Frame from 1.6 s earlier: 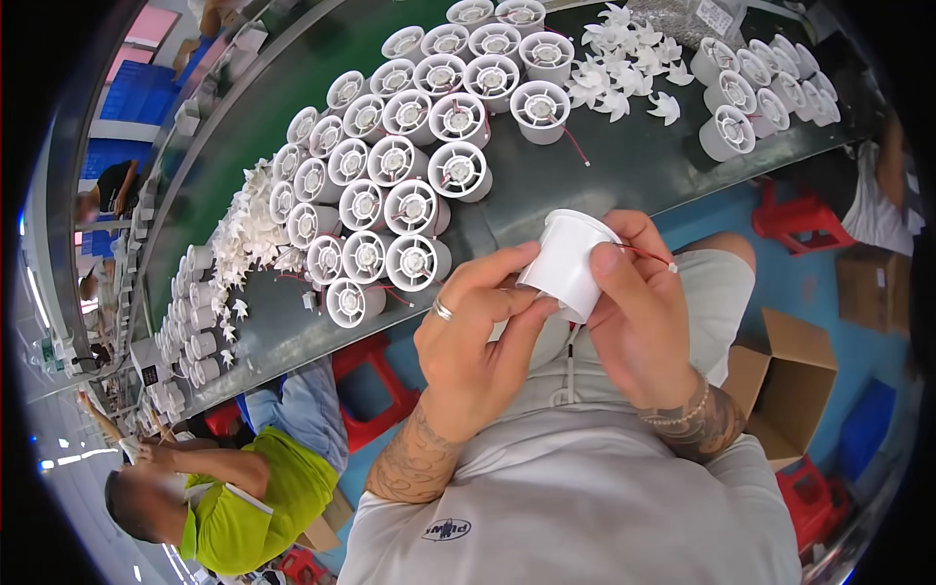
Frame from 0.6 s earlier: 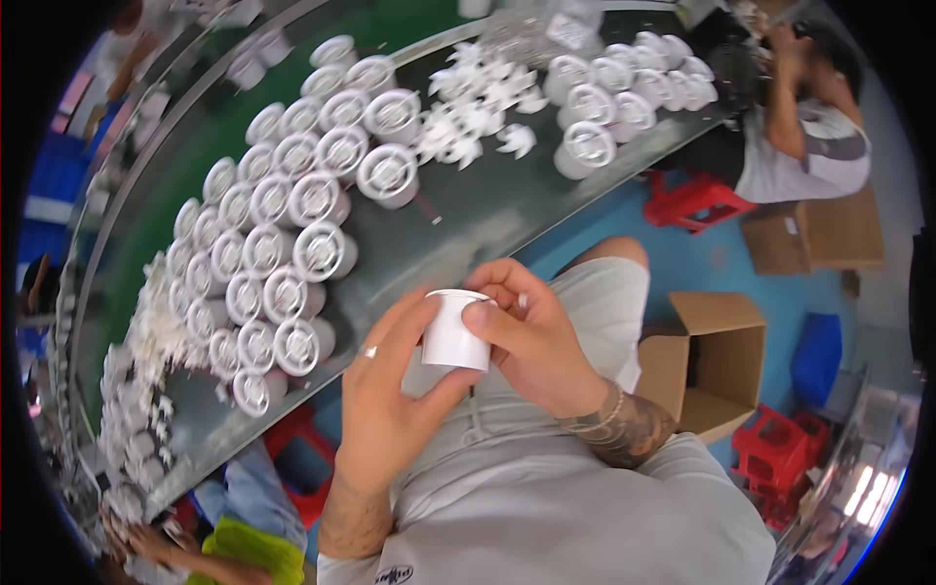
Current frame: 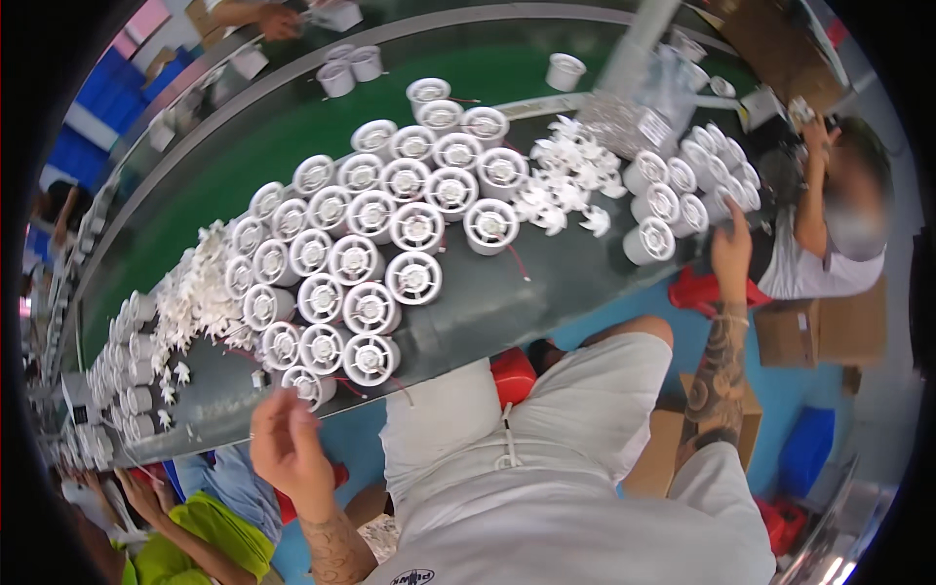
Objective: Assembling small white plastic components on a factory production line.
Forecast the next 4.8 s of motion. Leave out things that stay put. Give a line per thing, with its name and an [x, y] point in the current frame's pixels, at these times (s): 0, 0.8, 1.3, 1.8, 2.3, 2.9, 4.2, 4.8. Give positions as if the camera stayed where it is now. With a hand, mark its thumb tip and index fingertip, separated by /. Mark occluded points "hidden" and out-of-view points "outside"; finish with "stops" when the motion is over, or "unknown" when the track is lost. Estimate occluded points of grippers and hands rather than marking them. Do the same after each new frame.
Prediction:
white cylindrical fan housing: hidden [401, 73] [526, 317] [509, 289] [526, 316] [537, 357] [600, 354] [710, 198]
white plastic fan blade: hidden hidden [214, 337] [207, 366] [523, 376] [531, 393] hidden hidden
left hand: [296, 411]/[281, 389] [233, 361]/[218, 346] [224, 337]/[200, 331] [210, 371]/[196, 359] [495, 382]/[497, 366] [515, 398]/[517, 382] [572, 375]/[578, 337] [490, 402]/[493, 376]
right hand: [726, 226]/[729, 197] [389, 61]/[397, 55] [534, 340]/[518, 316] [507, 318]/[509, 293] [564, 300]/[546, 280] [575, 347]/[562, 313] [616, 353]/[620, 332] [705, 204]/[705, 195]

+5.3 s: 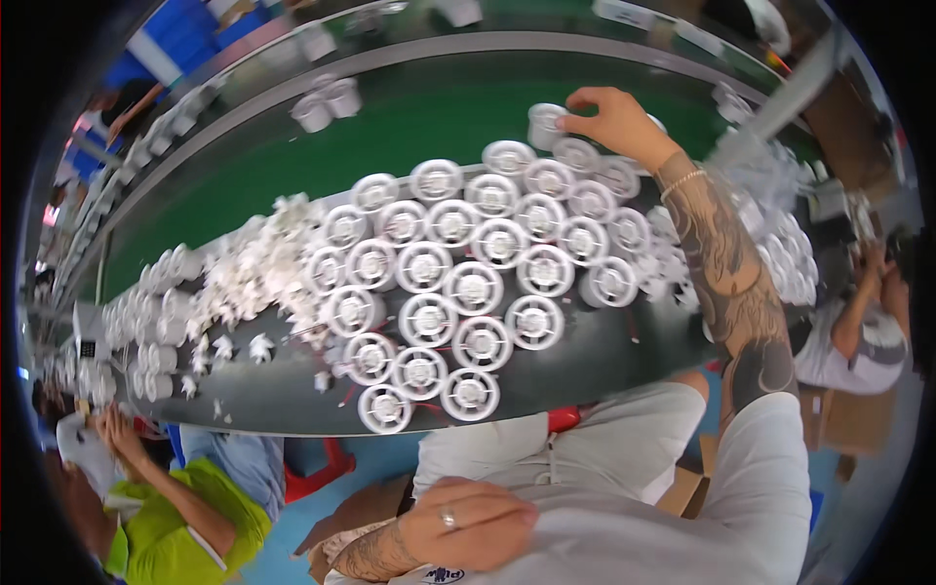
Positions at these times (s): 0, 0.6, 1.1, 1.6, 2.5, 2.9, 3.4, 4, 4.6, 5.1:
white cylindrical fan housing: [548, 126] [630, 296] [644, 352] [666, 391] [688, 434] [675, 442] [662, 441] [745, 380] [793, 264] hidden
white plastic fan blade: hidden hidden [234, 361] [582, 434] [676, 469] [660, 476] hidden hidden hidden hidden
left hand: [517, 518]/[529, 517] [280, 347]/[264, 332] [243, 354]/[227, 345] [578, 446]/[583, 428] [647, 459]/[649, 465] [644, 474]/[633, 480] [635, 467]/[633, 441] [647, 473]/[685, 412] [387, 450]/[379, 447] [277, 356]/[259, 343]
right hand: [574, 119]/[580, 104] [640, 308]/[659, 283] [624, 364]/[644, 356] [687, 401]/[699, 356] [722, 444]/[714, 395] [710, 449]/[702, 401] [692, 448]/[692, 406] [748, 388]/[760, 380] [790, 262]/[796, 249] [520, 127]/[507, 109]

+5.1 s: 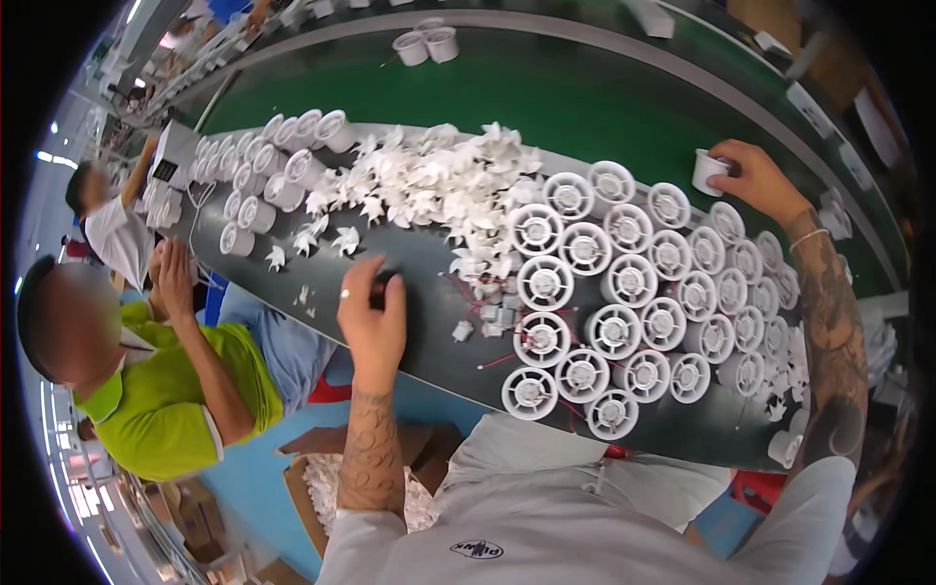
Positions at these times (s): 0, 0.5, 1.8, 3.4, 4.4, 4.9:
white cylindrical fan housing: [711, 171] [775, 398] [729, 512] [829, 432] hidden hidden
white cylindrical fan housing: hidden hidden hidden [787, 227] [785, 196] [752, 438]
left hand: [395, 281]/[381, 259] [423, 229]/[408, 221] [699, 525]/[713, 521] [753, 458]/[764, 444] [371, 268]/[351, 248] [339, 249]/[328, 238]
right hand: [718, 186]/[712, 163] [776, 429]/[797, 403] [746, 524]/[751, 492] [821, 456]/[831, 445] [796, 181]/[795, 150] [725, 441]/[747, 438]

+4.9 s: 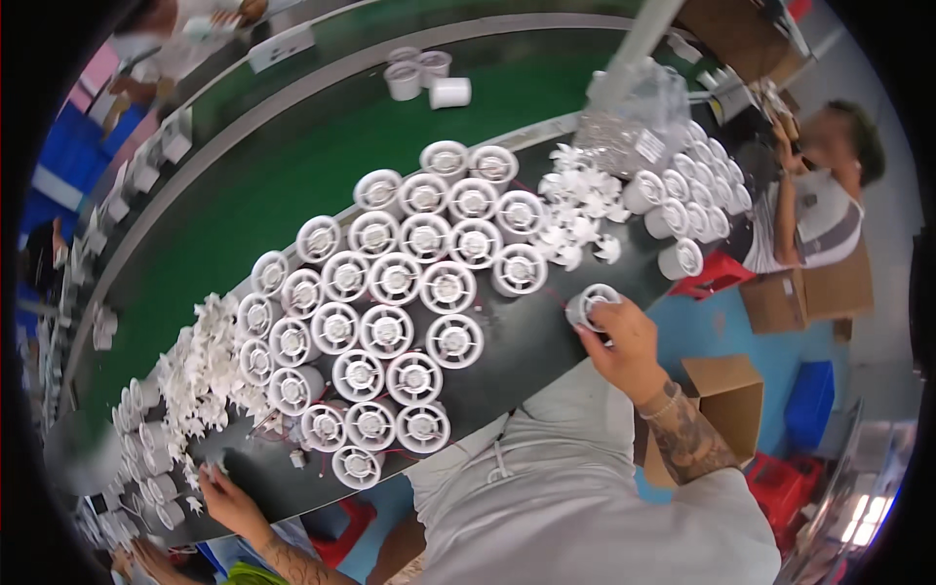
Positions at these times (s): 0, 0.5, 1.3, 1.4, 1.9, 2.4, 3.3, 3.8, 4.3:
white cylindrical fan housing: [592, 309] [645, 384] [656, 410] [655, 409] [661, 412] [696, 333] hidden hidden hidden
white cylindrical fan housing: [450, 92] [450, 92] [450, 92] [450, 92] [450, 92] [450, 92] [450, 92] [346, 138] [605, 217]
white plastic fan blade: [209, 471] [641, 411] [633, 431] [634, 432] hidden hidden hidden hidden hidden
left hand: [213, 472]/[203, 470] [607, 418]/[617, 400] [620, 440]/[617, 432] [621, 437]/[617, 433] [631, 430]/[603, 437] [656, 404]/[653, 365] [505, 454]/[510, 452] [285, 528]/[280, 526] [232, 428]/[216, 422]
right hand: [582, 326]/[594, 308] [653, 343]/[633, 333] [672, 375]/[660, 378] [670, 375]/[659, 378] [682, 398]/[679, 393] [703, 326]/[704, 326] [707, 143]/[698, 122] [343, 155]/[323, 142] [576, 229]/[565, 180]

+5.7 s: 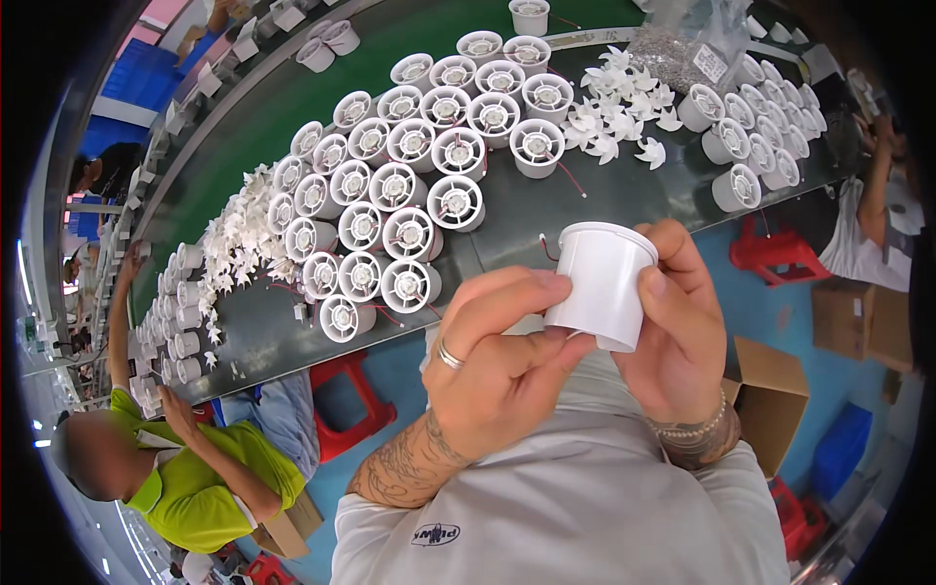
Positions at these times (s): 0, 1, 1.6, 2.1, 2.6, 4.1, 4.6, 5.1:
white cylindrical fan housing: [600, 284] [826, 177] hidden hidden hidden hidden hidden hidden
white cylindrical fan housing: hidden [484, 34] [484, 34] [463, 19] [540, 13] [678, 237] [723, 238] [814, 207]
white plastic fan blade: hidden hidden hidden [247, 277] [253, 310] [675, 310] [725, 276] hidden
left hand: [581, 334]/[556, 332] [691, 302]/[687, 257] [265, 332]/[248, 325] [267, 288]/[245, 277] [260, 301]/[245, 297] [643, 299]/[624, 290] [698, 280]/[679, 262] [698, 327]/[703, 272]
right hand: [650, 271]/[641, 249] [822, 181]/[829, 183] [553, 5]/outside [461, 15]/[461, 12] [538, 17]/[527, 2] [751, 229]/[739, 211] [769, 221]/[764, 230] [817, 210]/[825, 212]

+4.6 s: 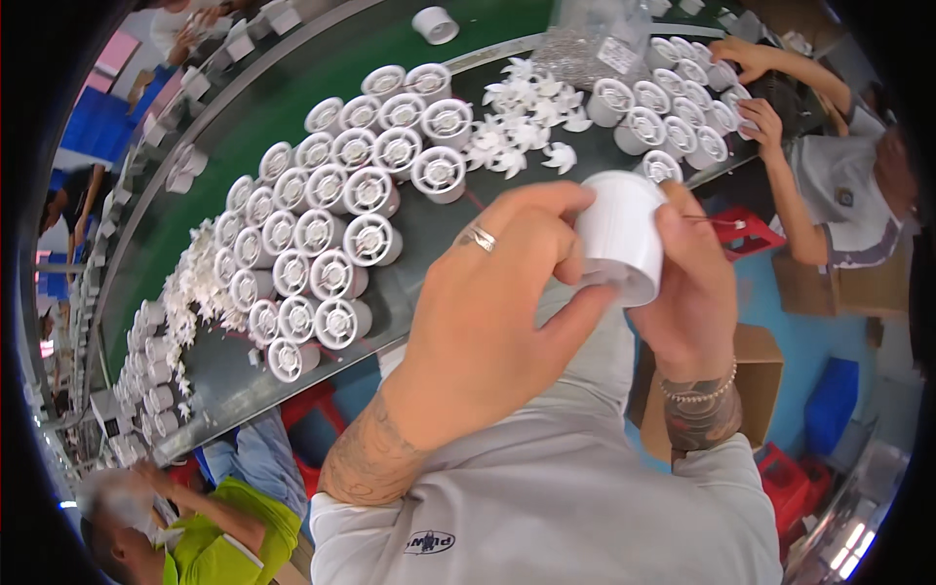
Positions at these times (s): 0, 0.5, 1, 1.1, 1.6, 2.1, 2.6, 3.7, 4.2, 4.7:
white cylindrical fan housing: [619, 237] [749, 178] hidden hidden hidden hidden hidden hidden hidden hidden
white cylindrical fan housing: [434, 25] [434, 25] [434, 25] [434, 25] [349, 10] [561, 242] [599, 252] [649, 278] [756, 153] hidden
white plastic fan blade: hidden hidden hidden hidden hidden [194, 333] [586, 292] hidden hidden hidden
left hand: [590, 286]/[550, 276] [612, 328]/[606, 273] [194, 386]/[190, 382] [202, 388]/[195, 384] [234, 313]/[218, 313] [203, 339]/[198, 333] [556, 302]/[568, 276] [615, 307]/[597, 283] [629, 308]/[628, 266] [436, 301]/[426, 296]
right hand: [661, 211]/[659, 221] [751, 181]/[761, 181] [747, 85]/[740, 57] [622, 14]/outside [393, 3]/outside [556, 265]/[562, 254] [634, 232]/[635, 240] [689, 268]/[686, 274] [750, 162]/[759, 165] [671, 27]/[656, 12]

